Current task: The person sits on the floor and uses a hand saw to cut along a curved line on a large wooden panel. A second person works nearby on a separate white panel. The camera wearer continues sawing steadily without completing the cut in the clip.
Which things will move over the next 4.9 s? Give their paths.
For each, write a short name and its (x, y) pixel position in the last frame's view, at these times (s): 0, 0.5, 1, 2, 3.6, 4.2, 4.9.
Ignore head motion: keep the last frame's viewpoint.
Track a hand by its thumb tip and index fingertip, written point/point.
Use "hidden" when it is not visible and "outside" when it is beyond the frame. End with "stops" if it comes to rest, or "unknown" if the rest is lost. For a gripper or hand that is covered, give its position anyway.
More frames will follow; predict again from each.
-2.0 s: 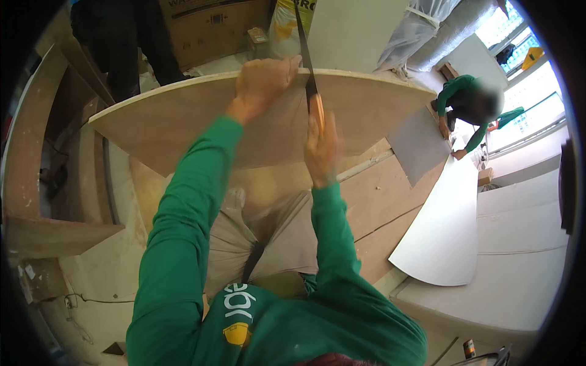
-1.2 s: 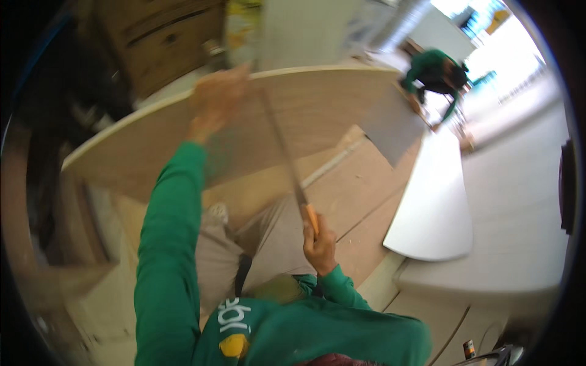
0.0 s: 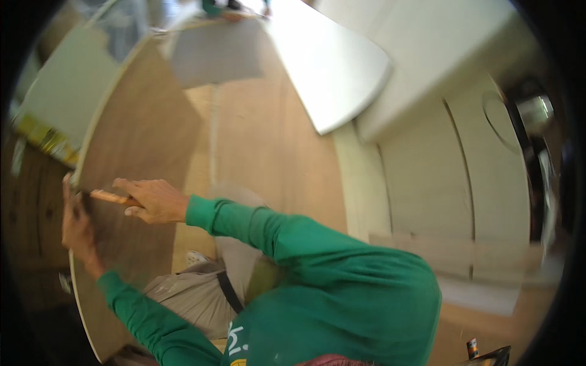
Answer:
hand saw with orange handle: (93, 194) (85, 205) (85, 205) (85, 205) (103, 192) (124, 205) (155, 215)
large plywood panel: (128, 178) (133, 182) (115, 186) (113, 181) (111, 228) (109, 232) (110, 234)
long narrow wooden strip: (453, 256) (453, 256) (465, 253) (292, 120) (266, 114) stops
left hand: (77, 194)/(66, 176) (65, 196)/(54, 178) (65, 207)/(52, 187) (67, 207)/(53, 187) (62, 191)/(71, 205) stops
right hand: (131, 213)/(123, 184) (413, 226)/(418, 216) (464, 259)/(472, 244) (304, 143)/(302, 146) (130, 205)/(124, 191) (160, 216)/(152, 202) (196, 226)/(182, 214)

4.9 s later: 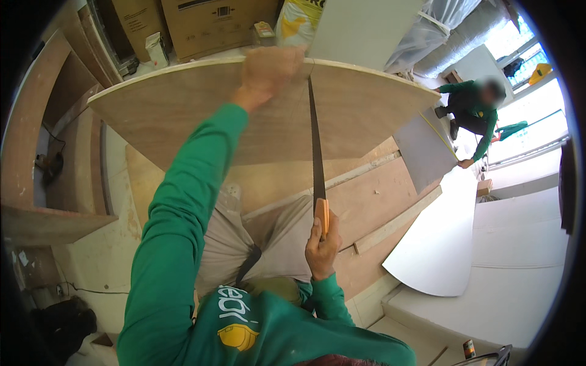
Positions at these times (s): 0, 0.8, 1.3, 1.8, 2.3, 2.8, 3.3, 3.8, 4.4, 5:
hand saw with orange handle: (319, 169) (320, 73) (313, 116) (316, 167) (316, 168) (314, 132) (317, 100) (317, 69) stops
left hand: (304, 50)/(286, 60) (310, 51)/(292, 61) (307, 52)/(289, 63) (305, 50)/(287, 61) (307, 49)/(289, 60) (301, 54)/(291, 59) (308, 51)/(290, 60) (306, 55)/(299, 55) (314, 55)/(293, 64) (309, 55)/(298, 59)
right hand: (316, 208)/(323, 192) (313, 114)/(320, 105) (317, 163)/(322, 147) (318, 204)/(325, 187) (318, 208)/(324, 193) (315, 171)/(320, 159) (316, 139)/(321, 129) (315, 104)/(320, 102) stops

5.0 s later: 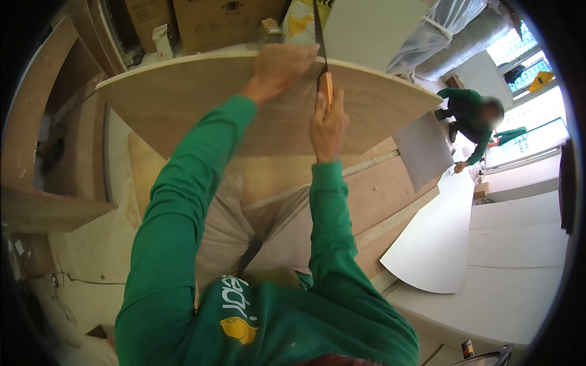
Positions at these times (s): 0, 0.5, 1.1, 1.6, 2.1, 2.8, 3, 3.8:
hand saw with orange handle: (324, 67) (324, 76) (325, 74) (320, 118) (327, 165) (321, 104) (322, 81) (322, 164)
left hand: (316, 53)/(306, 56) (318, 54)/(298, 64) (320, 54)/(302, 62) (318, 54)/(299, 64) (315, 53)/(296, 63) (318, 56)/(297, 67) (319, 53)/(299, 64) (314, 51)/(299, 57)
right hand: (321, 103)/(326, 101) (320, 118)/(327, 113) (321, 113)/(326, 110) (325, 158)/(328, 149) (327, 200)/(331, 185) (322, 146)/(326, 136) (321, 117)/(326, 113) (324, 204)/(328, 193)

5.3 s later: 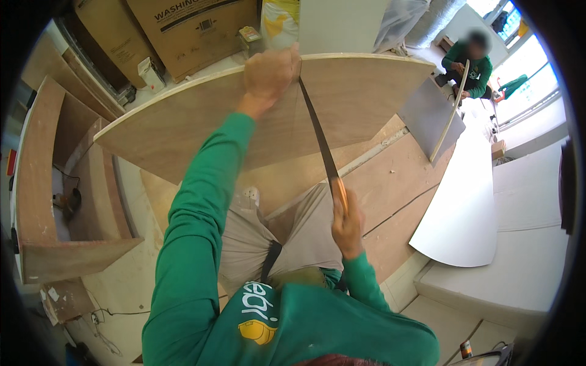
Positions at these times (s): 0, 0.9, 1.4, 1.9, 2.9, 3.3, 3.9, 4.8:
hand saw with orange handle: (327, 156) (308, 67) (311, 94) (323, 143) (323, 144) (306, 73) (308, 81) (332, 167)
right hand: (335, 193)/(340, 176) (310, 106)/(318, 94) (319, 142)/(325, 132) (333, 182)/(334, 170) (330, 182)/(333, 167) (312, 109)/(317, 104) (312, 116)/(317, 114) (338, 200)/(340, 188)

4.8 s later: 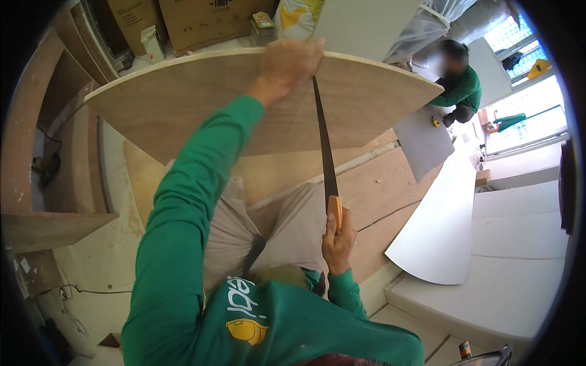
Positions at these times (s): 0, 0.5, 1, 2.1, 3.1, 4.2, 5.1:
hand saw with orange handle: (329, 169) (325, 149) (321, 100) (319, 81) (324, 127) (330, 169) (321, 87)
left hand: (323, 46)/(305, 58) (326, 45)/(308, 55) (327, 51)/(308, 60) (330, 48)/(313, 57) (326, 49)/(307, 61) (323, 48)/(306, 58) (331, 56)/(311, 64)
right hand: (330, 204)/(333, 192) (327, 185)/(332, 174) (325, 138)/(329, 132) (321, 117)/(327, 116) (327, 168)/(332, 160) (333, 202)/(335, 189) (321, 121)/(328, 114)

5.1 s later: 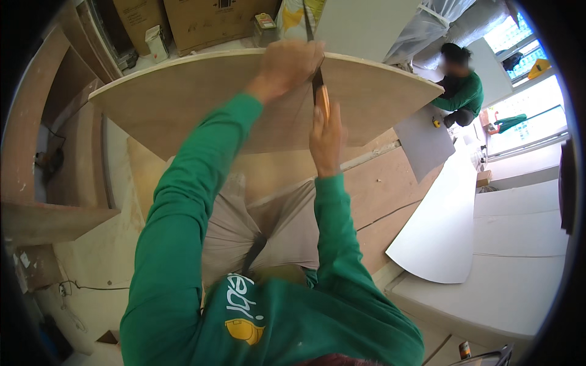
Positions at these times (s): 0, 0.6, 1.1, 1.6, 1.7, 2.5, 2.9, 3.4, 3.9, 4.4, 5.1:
hand saw with orange handle: (318, 79) (316, 87) (315, 66) (317, 91) (319, 78) (322, 126) (314, 72) (320, 92) (325, 154) (324, 158) (284, 76)
large plywood panel: (271, 104) (270, 99) (269, 97) (267, 100) (270, 99) (267, 98) (268, 96) (272, 102) (266, 99) (266, 96) (249, 110)
left hand: (325, 48)/(307, 56) (319, 39)/(303, 51) (323, 38)/(307, 48) (322, 43)/(305, 53) (323, 43)/(307, 53) (319, 41)/(303, 52) (321, 39)/(306, 47) (320, 43)/(305, 51) (319, 40)/(302, 49) (317, 39)/(301, 49) (289, 50)/(266, 54)
right hand: (318, 110)/(325, 104) (318, 120)/(323, 118) (311, 94)/(318, 91) (319, 133)/(324, 126) (318, 116)/(323, 111) (326, 164)/(330, 154) (315, 104)/(321, 104) (320, 133)/(324, 126) (326, 181)/(332, 170) (326, 194)/(330, 183) (284, 101)/(292, 98)

